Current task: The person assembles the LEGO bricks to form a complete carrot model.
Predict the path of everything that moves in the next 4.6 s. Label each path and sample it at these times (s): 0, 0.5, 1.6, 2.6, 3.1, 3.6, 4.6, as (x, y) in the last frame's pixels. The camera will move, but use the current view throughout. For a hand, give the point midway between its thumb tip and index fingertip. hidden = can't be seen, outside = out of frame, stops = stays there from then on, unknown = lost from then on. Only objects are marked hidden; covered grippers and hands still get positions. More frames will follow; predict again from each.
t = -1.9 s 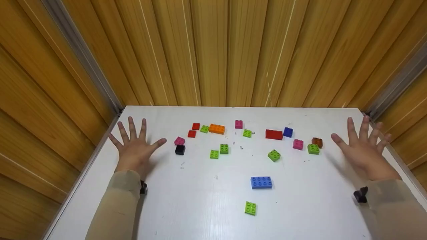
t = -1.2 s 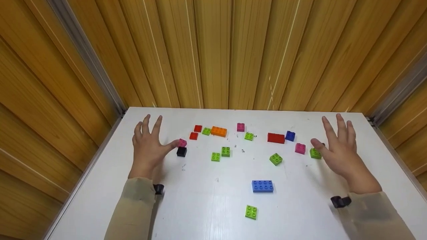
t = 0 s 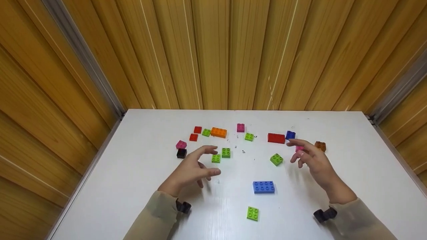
flat lime green square brick: (253, 213) (253, 213) (253, 213) (250, 193) (248, 181) (248, 180) (247, 184)
long light blue brick: (264, 187) (264, 187) (263, 187) (264, 178) (261, 159) (255, 170) (249, 177)
left hand: (224, 161) (242, 184) (254, 215) (251, 196) (250, 185) (249, 183) (248, 181)
right hand: (296, 148) (287, 159) (274, 191) (274, 182) (271, 164) (266, 173) (258, 181)

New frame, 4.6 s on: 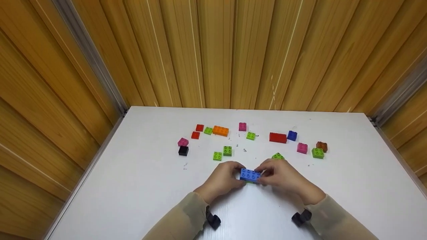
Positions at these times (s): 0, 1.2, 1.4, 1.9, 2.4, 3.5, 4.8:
long orange brick: (221, 131) (221, 131) (221, 131) (221, 131) (221, 131) (222, 131) (234, 134)
left hand: (249, 179) (251, 177) (250, 176) (251, 176) (251, 174) (223, 131) (236, 138)

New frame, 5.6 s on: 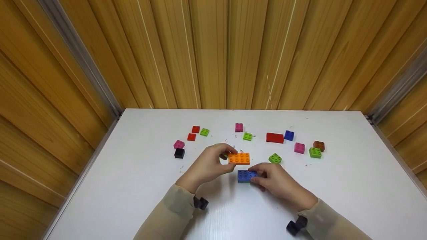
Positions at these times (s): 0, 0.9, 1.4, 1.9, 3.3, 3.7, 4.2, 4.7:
long orange brick: (239, 159) (240, 170) stops
left hand: (240, 162) (244, 175) (246, 175) stops
right hand: (252, 178) (254, 176) (253, 176) (253, 176) (263, 161) (281, 140) stops

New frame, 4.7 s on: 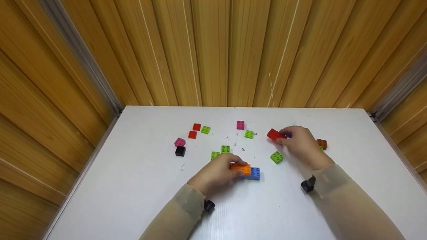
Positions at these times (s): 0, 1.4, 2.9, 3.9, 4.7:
long red brick: (276, 135) (261, 168) stops
left hand: (250, 172) (249, 173) (249, 174) (223, 151) (229, 153)
right hand: (281, 139) (264, 171) (256, 173) stops

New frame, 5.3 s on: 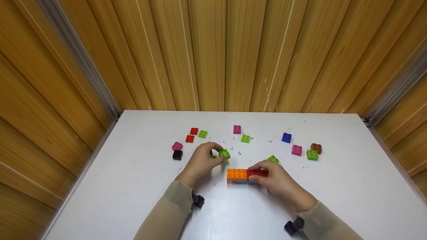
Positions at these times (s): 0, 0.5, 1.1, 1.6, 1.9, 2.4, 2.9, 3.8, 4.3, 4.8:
lime green square brick: (225, 154) (229, 165) (232, 171) stops
left hand: (228, 157) (234, 168) (236, 174) (236, 175) (236, 175) stops
right hand: (252, 176) (252, 176) (252, 176) (252, 176) (252, 176) (252, 176) (284, 150) (326, 148) (325, 149) (320, 141)

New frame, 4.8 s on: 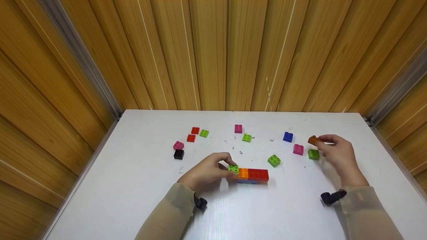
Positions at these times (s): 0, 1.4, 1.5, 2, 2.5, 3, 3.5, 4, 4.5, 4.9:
brown square brick: (314, 141) (270, 165) (268, 167) (264, 172) stops
left hand: (241, 174) (240, 174) (240, 174) (240, 174) (240, 174) (240, 174) (235, 169) (197, 141) (178, 141) (181, 147)
right hand: (322, 140) (277, 168) (275, 170) (269, 174) (265, 175) stops

